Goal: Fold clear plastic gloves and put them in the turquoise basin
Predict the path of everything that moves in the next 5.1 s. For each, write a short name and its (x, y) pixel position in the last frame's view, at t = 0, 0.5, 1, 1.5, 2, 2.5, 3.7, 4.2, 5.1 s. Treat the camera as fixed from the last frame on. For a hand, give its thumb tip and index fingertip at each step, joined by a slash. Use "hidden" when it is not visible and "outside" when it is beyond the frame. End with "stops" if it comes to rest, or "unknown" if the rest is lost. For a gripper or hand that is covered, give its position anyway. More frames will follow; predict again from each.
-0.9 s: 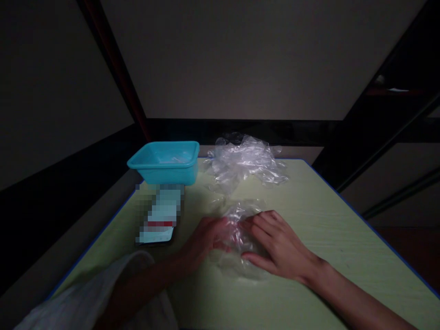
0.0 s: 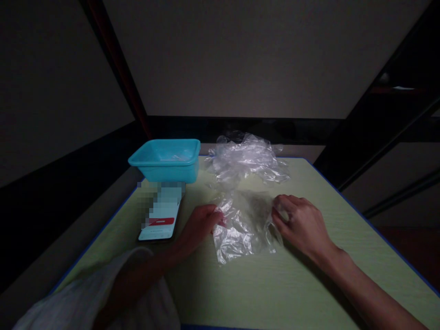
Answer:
clear plastic glove: (244, 226) (246, 221) (245, 224) (254, 242) (255, 256) (255, 255) (257, 252) stops
left hand: (223, 214)/(224, 224) (210, 218)/(207, 222) (222, 225)/(232, 225) (233, 255)/(248, 243) (243, 292)/(253, 245) (240, 289)/(246, 229) (241, 284)/(243, 230) stops
right hand: (276, 210)/(274, 212) (295, 208)/(292, 212) (269, 224)/(258, 230) (285, 254)/(281, 272) (246, 236)/(228, 216) (246, 233)/(243, 206) (267, 221)/(266, 220) (280, 210)/(276, 215) (244, 253)/(235, 214)

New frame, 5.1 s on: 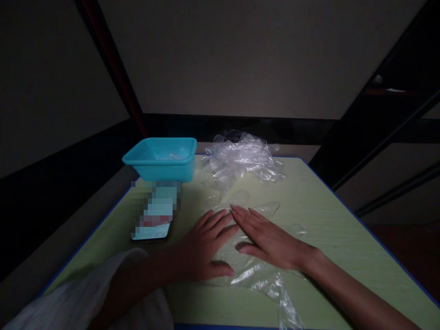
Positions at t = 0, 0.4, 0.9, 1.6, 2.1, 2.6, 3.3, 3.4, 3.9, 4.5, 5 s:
clear plastic glove: (252, 249) (252, 249) (246, 238) (250, 241) (249, 241) (250, 242) (251, 261) stops
right hand: (239, 251)/(230, 213) (253, 224)/(247, 196) (259, 233)/(252, 239) (291, 268)/(308, 280) (227, 273)/(225, 218) (279, 290)/(246, 220) (244, 226)/(241, 201) (244, 223)/(242, 197) (249, 207)/(247, 199) (251, 200)/(256, 203) (254, 199)/(260, 194)

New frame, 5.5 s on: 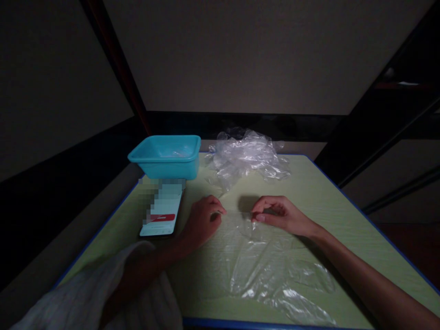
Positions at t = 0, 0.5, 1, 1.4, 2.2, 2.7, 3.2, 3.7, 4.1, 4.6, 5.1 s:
clear plastic glove: (258, 259) (258, 258) (258, 259) (255, 250) (255, 248) (254, 249) (254, 244) stops
left hand: (215, 215)/(225, 216) (217, 220)/(227, 215) (216, 217)/(224, 210) (217, 216)/(223, 202) (238, 273)/(260, 277) (237, 269)/(266, 282) (241, 269)/(265, 284) (237, 248)/(248, 257) (235, 265)/(261, 279) (241, 280)/(266, 287) (243, 296)/(271, 291)
right hand: (254, 219)/(252, 217) (254, 222)/(240, 209) (263, 214)/(251, 203) (265, 210)/(251, 197) (306, 306)/(315, 317) (310, 295)/(304, 312) (279, 252)/(279, 261) (277, 254)/(274, 255) (270, 244)/(261, 238) (264, 233)/(257, 227) (266, 224)/(261, 223)

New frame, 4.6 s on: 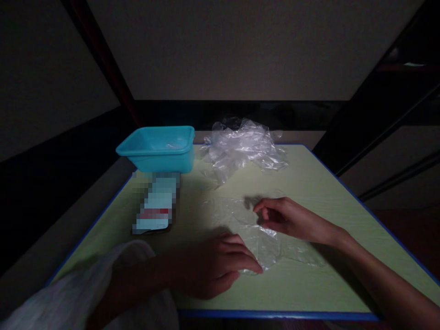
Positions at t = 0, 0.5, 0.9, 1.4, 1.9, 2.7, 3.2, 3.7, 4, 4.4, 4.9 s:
clear plastic glove: (251, 235) (251, 235) (252, 236) (257, 243) (257, 246) (262, 249) (263, 249) (257, 248) stops
left hand: (237, 271)/(263, 277) (240, 286)/(267, 281) (231, 250)/(246, 249) (247, 301)/(266, 278) (242, 280)/(249, 270) (247, 306)/(262, 288) (251, 308)/(265, 287) (220, 219)/(232, 217) (217, 219)/(233, 214) (219, 223)/(236, 219) (218, 223)/(235, 217)
right hand: (261, 224)/(254, 218) (263, 215)/(258, 214) (278, 196)/(273, 198) (268, 199)/(269, 204) (263, 199)/(257, 198) (273, 203)/(250, 200) (262, 205)/(239, 196) (259, 203)/(237, 193) (261, 218)/(238, 221) (263, 224)/(243, 233) (278, 221)/(255, 232)

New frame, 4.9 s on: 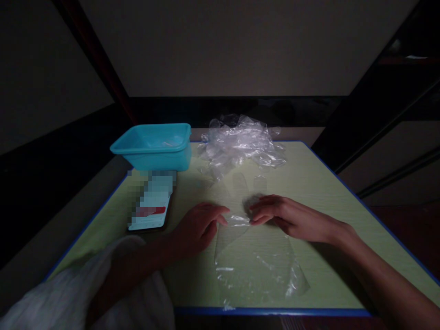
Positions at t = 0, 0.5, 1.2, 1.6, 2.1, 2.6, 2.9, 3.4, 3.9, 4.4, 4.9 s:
clear plastic glove: (252, 245) (253, 244) (253, 244) (252, 243) (252, 231) (250, 223) (249, 209) (247, 203) stops
left hand: (213, 221)/(231, 215) (214, 219)/(229, 211) (216, 222)/(229, 221) (213, 230)/(230, 226) (214, 229)/(231, 226) (204, 244)/(234, 223) (221, 244)/(233, 217) (227, 214)/(226, 197) (222, 213)/(215, 187) (216, 210)/(209, 186) (237, 253)/(243, 212)
right hand: (274, 218)/(251, 230) (285, 220)/(271, 224) (315, 280)/(315, 295) (305, 267)/(306, 279) (295, 230)/(299, 235) (296, 209)/(298, 214) (286, 186)/(291, 190) (274, 187)/(275, 182) (278, 213)/(273, 195) (273, 204)/(269, 193) (253, 245)/(240, 203)

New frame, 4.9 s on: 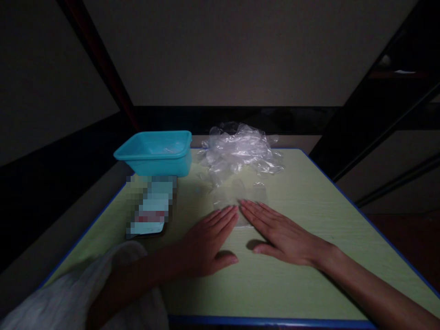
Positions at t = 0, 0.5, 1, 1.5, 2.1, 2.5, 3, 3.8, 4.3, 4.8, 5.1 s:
clear plastic glove: (243, 209) (242, 209) (242, 209) (241, 208) (248, 211) (267, 257) (246, 253) (245, 247) (229, 254) (231, 253) (233, 253)
left hand: (235, 261)/(241, 219) (236, 264)/(243, 220) (227, 241)/(234, 209) (225, 237)/(232, 213) (221, 224)/(228, 226) (235, 255)/(229, 262) (221, 224)/(216, 226) (220, 237)/(218, 214) (215, 216)/(214, 197) (220, 216)/(221, 198) (222, 218)/(225, 198)
right hand: (251, 252)/(238, 209) (251, 255)/(239, 211) (272, 227)/(260, 220) (271, 220)/(258, 216) (275, 215)/(272, 220) (299, 229)/(301, 233) (269, 218)/(265, 209) (271, 223)/(270, 213) (284, 291)/(282, 280) (253, 218)/(247, 206) (241, 214)/(235, 197)

